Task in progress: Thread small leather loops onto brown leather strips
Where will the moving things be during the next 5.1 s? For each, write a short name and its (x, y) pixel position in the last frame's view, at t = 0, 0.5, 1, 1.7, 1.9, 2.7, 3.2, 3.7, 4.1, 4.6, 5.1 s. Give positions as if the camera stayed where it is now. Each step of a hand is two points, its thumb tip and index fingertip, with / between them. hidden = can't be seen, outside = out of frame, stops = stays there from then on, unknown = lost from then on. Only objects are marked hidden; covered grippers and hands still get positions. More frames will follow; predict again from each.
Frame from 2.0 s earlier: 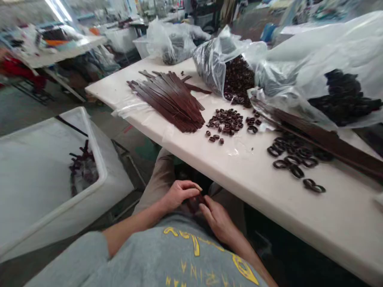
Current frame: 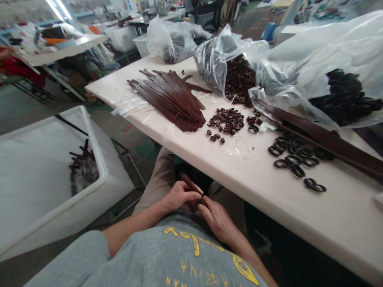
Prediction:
brown leather strip with plastic wrap: (196, 194) (197, 193) (197, 193) (198, 194) (197, 191) (195, 191) (197, 189) (198, 187) (198, 187) (194, 195) (225, 192)
left hand: (201, 197)/(202, 194) (202, 197)/(203, 193) (204, 200)/(203, 199) (202, 196)/(203, 196) (201, 193)/(202, 192) (196, 195)/(200, 187) (198, 188)/(202, 186) (204, 193)/(207, 194) (188, 176)/(193, 177) (196, 201)/(202, 190) unknown
right hand: (199, 205)/(195, 204) (199, 203)/(195, 206) (199, 200)/(192, 199) (197, 200)/(192, 188) (198, 201)/(194, 195) (200, 201)/(199, 194) (204, 198)/(198, 199) unknown

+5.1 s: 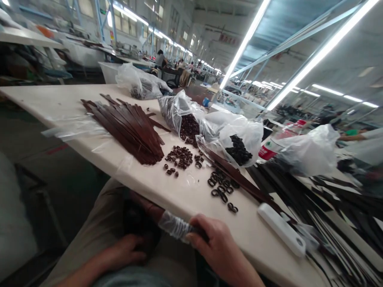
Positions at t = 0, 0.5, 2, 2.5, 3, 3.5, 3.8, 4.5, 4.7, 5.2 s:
brown leather strip with plastic wrap: (175, 226) (233, 158) (146, 171) hidden hidden hidden hidden hidden hidden hidden
brown leather strip: hidden hidden hidden hidden hidden hidden hidden (240, 177) (233, 171) (196, 197)
right hand: (189, 234)/(189, 233) (245, 166)/(248, 166) (137, 188)/(145, 181) (157, 204)/(158, 206) (198, 198)/(196, 201) (213, 204)/(209, 206) (211, 206)/(208, 210) (229, 175)/(226, 174) (227, 173)/(226, 173) (204, 200)/(204, 205)

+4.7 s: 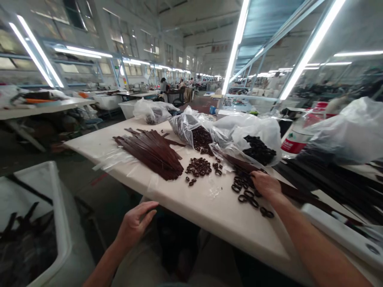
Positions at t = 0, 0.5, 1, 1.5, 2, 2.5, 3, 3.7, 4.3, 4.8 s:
brown leather strip: (257, 173) (219, 202) (211, 254) (205, 257) (195, 246) (200, 251) (200, 252) (222, 249) (258, 218) (257, 218)
left hand: (155, 212)/(159, 206) (166, 217)/(175, 195) (166, 221)/(170, 210) (176, 225)/(175, 221) (187, 233)/(187, 227) (199, 245)/(196, 243) (202, 245)/(198, 245) (220, 250)/(224, 252) (217, 174)/(218, 173) (189, 185)/(188, 182)
right hand: (252, 177)/(251, 177) (226, 203)/(228, 209) (210, 256)/(216, 266) outside (200, 252)/(204, 262) (195, 252)/(195, 246) (199, 259)/(202, 259) (222, 254)/(225, 260) (257, 220)/(257, 232) (257, 221)/(257, 231)

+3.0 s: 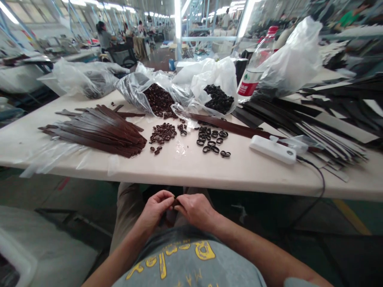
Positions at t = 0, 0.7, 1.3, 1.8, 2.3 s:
brown leather strip: (175, 204) (191, 195) (217, 161) (217, 161) (211, 163)
left hand: (174, 199)/(173, 199) (189, 196)/(193, 196) (180, 134)/(182, 133) (154, 154)/(153, 151) (163, 155)/(162, 152)
right hand: (176, 208)/(179, 207) (192, 198)/(196, 201) (217, 162)/(218, 171) (217, 163)/(217, 171) (211, 166)/(212, 175)

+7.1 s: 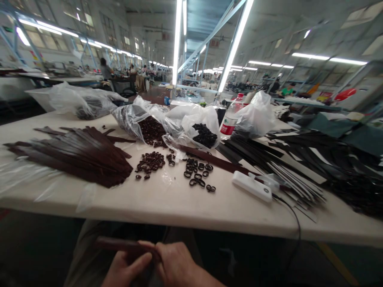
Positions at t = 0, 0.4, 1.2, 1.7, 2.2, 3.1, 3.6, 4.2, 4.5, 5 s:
brown leather strip: (135, 247) (134, 237) (177, 193) (185, 240) (157, 253) (152, 258) (154, 252) stops
small brown leather loop: hidden (149, 244) (165, 220) (207, 228) hidden hidden hidden hidden hidden hidden
left hand: (151, 254)/(152, 248) (141, 241)/(148, 230) (180, 253)/(184, 237) (132, 253)/(139, 247) (153, 262)/(150, 268) (143, 260)/(145, 264) (151, 251)/(149, 260) (154, 251)/(152, 262) (154, 250)/(150, 263) (153, 253)/(151, 263)
right hand: (151, 264)/(147, 253) (154, 253)/(153, 253) (162, 229)/(162, 225) (193, 232)/(194, 233) (157, 265)/(153, 255) (160, 256)/(155, 260) (157, 258)/(154, 251) (153, 258)/(157, 258) (152, 257)/(157, 261) (154, 258)/(158, 266)

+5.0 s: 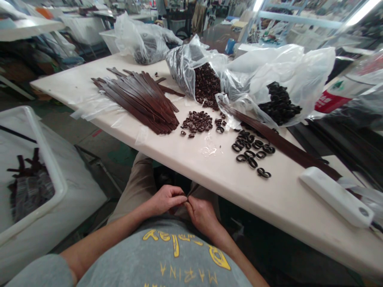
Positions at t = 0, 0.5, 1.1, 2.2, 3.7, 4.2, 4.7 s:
brown leather strip: (187, 199) (184, 207) (185, 207) hidden (183, 189) (188, 185) (188, 189)
small brown leather loop: hidden hidden hidden (190, 136) (187, 175) (189, 178) hidden
left hand: (186, 199)/(183, 204) (184, 207)/(188, 206) (184, 207)/(184, 208) (190, 142)/(192, 139) (180, 176)/(189, 174) (188, 181)/(190, 176) (188, 190)/(188, 185)
right hand: (185, 201)/(186, 207) (184, 209)/(182, 209) (184, 209)/(183, 211) (186, 203)/(184, 208) (191, 184)/(193, 192) (191, 186)/(192, 193) (186, 191)/(187, 196)

